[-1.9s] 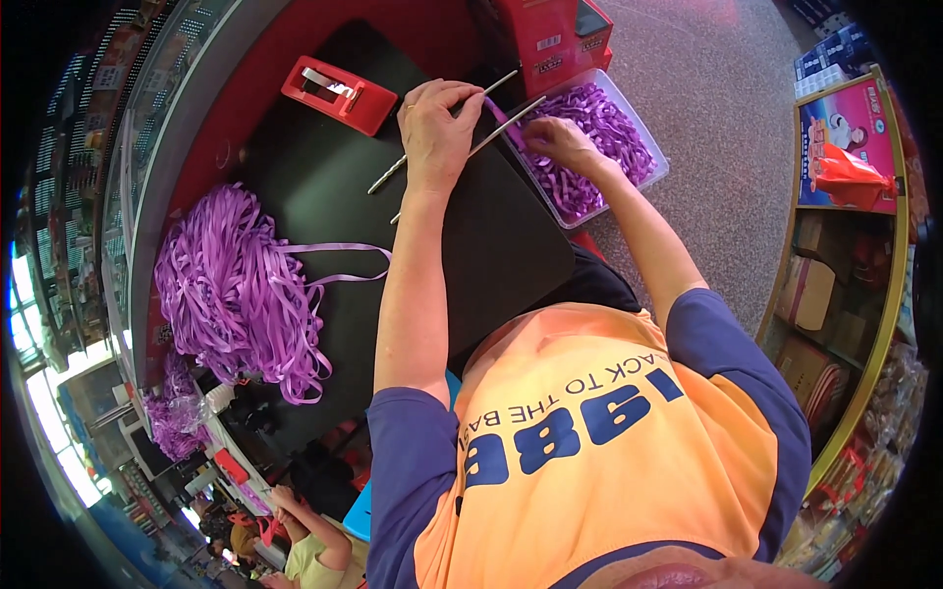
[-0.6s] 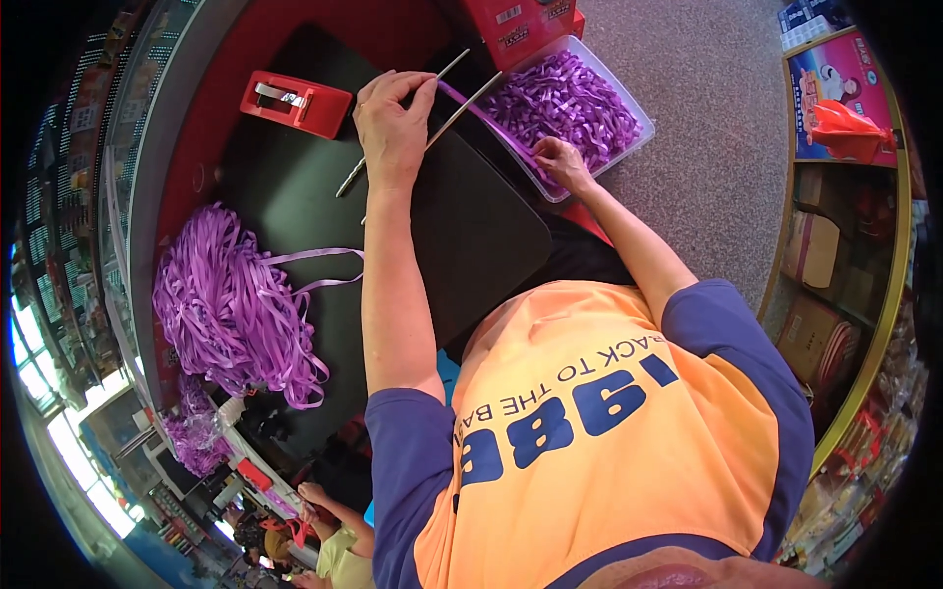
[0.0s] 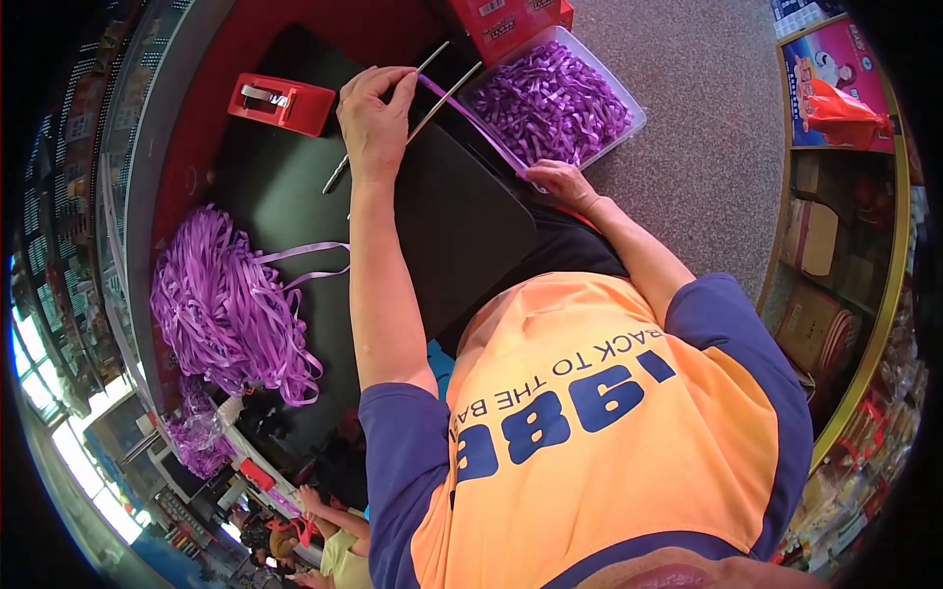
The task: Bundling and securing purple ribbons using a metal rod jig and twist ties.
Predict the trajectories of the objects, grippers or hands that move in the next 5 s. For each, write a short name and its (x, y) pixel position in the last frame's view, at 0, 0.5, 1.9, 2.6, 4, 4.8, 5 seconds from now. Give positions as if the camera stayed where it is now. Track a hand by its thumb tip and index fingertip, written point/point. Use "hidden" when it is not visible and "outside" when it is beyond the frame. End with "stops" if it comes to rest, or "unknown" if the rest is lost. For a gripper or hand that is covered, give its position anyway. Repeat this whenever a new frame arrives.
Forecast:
purple ribbon loop: (476, 121) (490, 129) (506, 142) (508, 140) (405, 46) (416, 54) (430, 60)
right hand: (536, 179)/(526, 174) (561, 204)/(556, 195) (590, 248)/(578, 227) (584, 229)/(578, 218) outside outside outside/(380, 10)

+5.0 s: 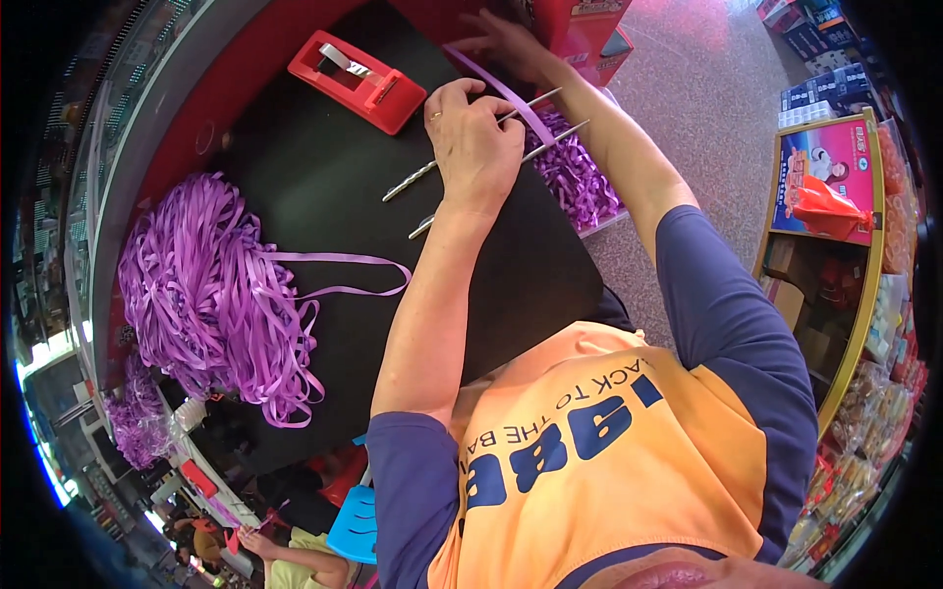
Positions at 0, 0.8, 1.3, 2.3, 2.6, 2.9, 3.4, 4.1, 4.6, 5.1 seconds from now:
purple ribbon loop: (508, 93) (550, 70) (613, 203) (614, 248) (612, 205) (537, 75) (502, 75) (541, 152) (564, 175) (571, 174)
right hand: (481, 14)/(459, 22) outside (702, 310)/(695, 276) (684, 350)/(685, 354) (732, 339)/(727, 318) outside outside (590, 175)/(563, 165) (669, 227)/(627, 196) (680, 231)/(637, 200)

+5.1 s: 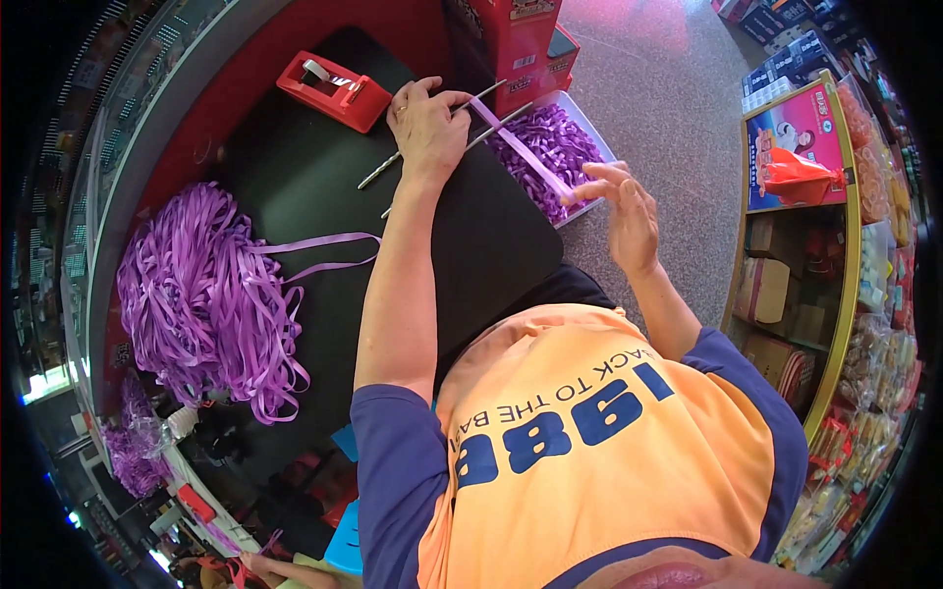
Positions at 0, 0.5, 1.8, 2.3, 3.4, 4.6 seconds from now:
purple ribbon loop: (525, 153) (482, 89) (488, 122) (496, 121) (487, 111) hidden
left hand: (464, 110)/(466, 97) (463, 114)/(466, 101) (462, 115)/(461, 96) (486, 105)/(482, 99) (479, 128)/(504, 120) unknown
right hand: (628, 182)/(585, 164) (533, 1)/outside (548, 116)/(518, 119) (528, 87)/(512, 105) (473, 34)/(457, 34) (353, 59)/(368, 62)

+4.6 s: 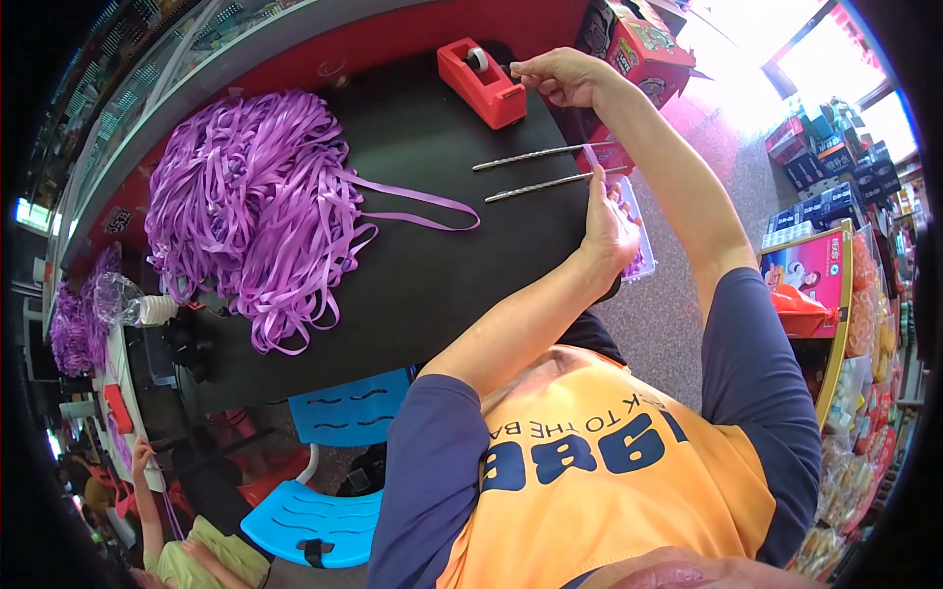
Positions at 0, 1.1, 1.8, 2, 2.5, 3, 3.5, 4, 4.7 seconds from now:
piece of clear tape: (508, 69) (531, 107) (621, 188) (622, 190) (628, 190) (597, 157) (589, 159) hidden hidden
right hand: (511, 67)/(519, 76) (537, 108)/(542, 116) (632, 190)/(629, 185) (633, 193)/(631, 187) (640, 189)/(636, 192) (605, 154)/(603, 156) (586, 160)/(595, 161) (603, 154)/(592, 161) (575, 166)/(561, 162)

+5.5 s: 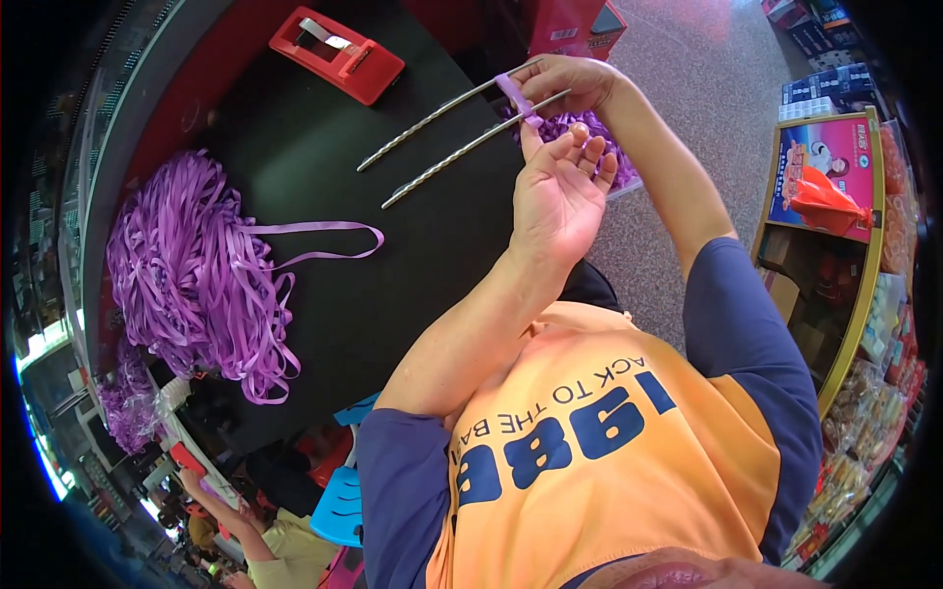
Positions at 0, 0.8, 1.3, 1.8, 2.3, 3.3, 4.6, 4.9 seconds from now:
left hand: (570, 138)/(538, 106) (558, 132)/(545, 108) (554, 128)/(552, 127) (550, 129)/(549, 123) (563, 138)/(541, 106) (541, 138)/(549, 122) (558, 136)/(549, 116) (556, 137)/(552, 117)
right hand: (518, 100)/(519, 104) (520, 93)/(522, 100) (521, 86)/(522, 91) (527, 79)/(525, 89) (536, 53)/(541, 78) (509, 99)/(496, 106) (518, 99)/(513, 95) (547, 90)/(529, 94)

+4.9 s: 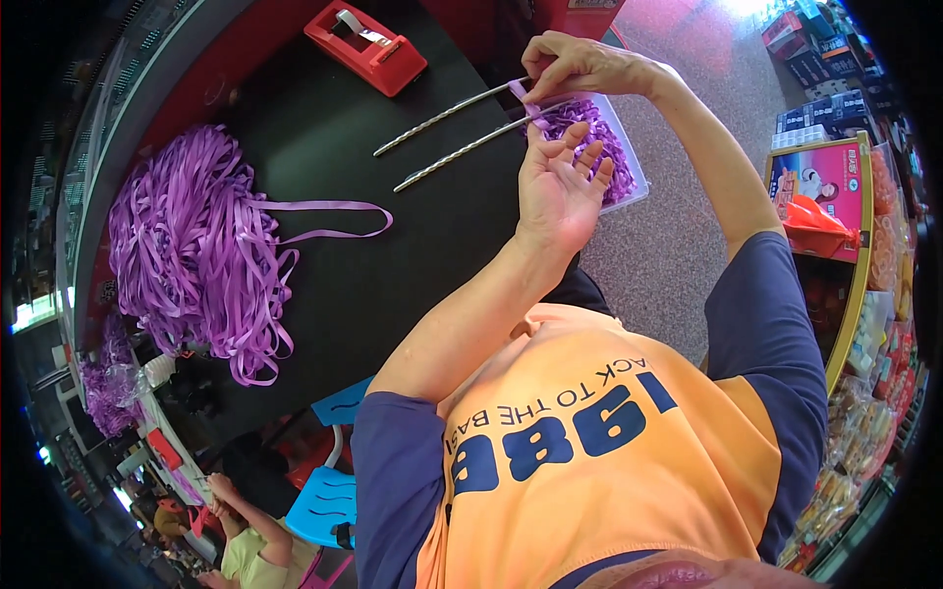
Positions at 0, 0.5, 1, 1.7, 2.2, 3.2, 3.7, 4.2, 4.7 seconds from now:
purple ribbon loop: (330, 206) (330, 206) (330, 206) (330, 206) (330, 206) (455, 319) (533, 278) (652, 164) (528, 80)
left hand: (561, 139)/(558, 123) (558, 136)/(556, 126) (540, 227)/(539, 173) (367, 341)/(354, 311) (367, 325)/(356, 306) (349, 293)/(366, 275) (499, 258)/(508, 268) (622, 97)/(637, 94) (511, 57)/(523, 48)
right hand: (555, 100)/(537, 102) (572, 93)/(543, 82) (501, 91)/(495, 91) (612, 101)/(613, 87) (447, 141)/(426, 128) (570, 333)/(557, 320) (535, 244)/(511, 244) (676, 126)/(654, 124) (560, 81)/(545, 82)

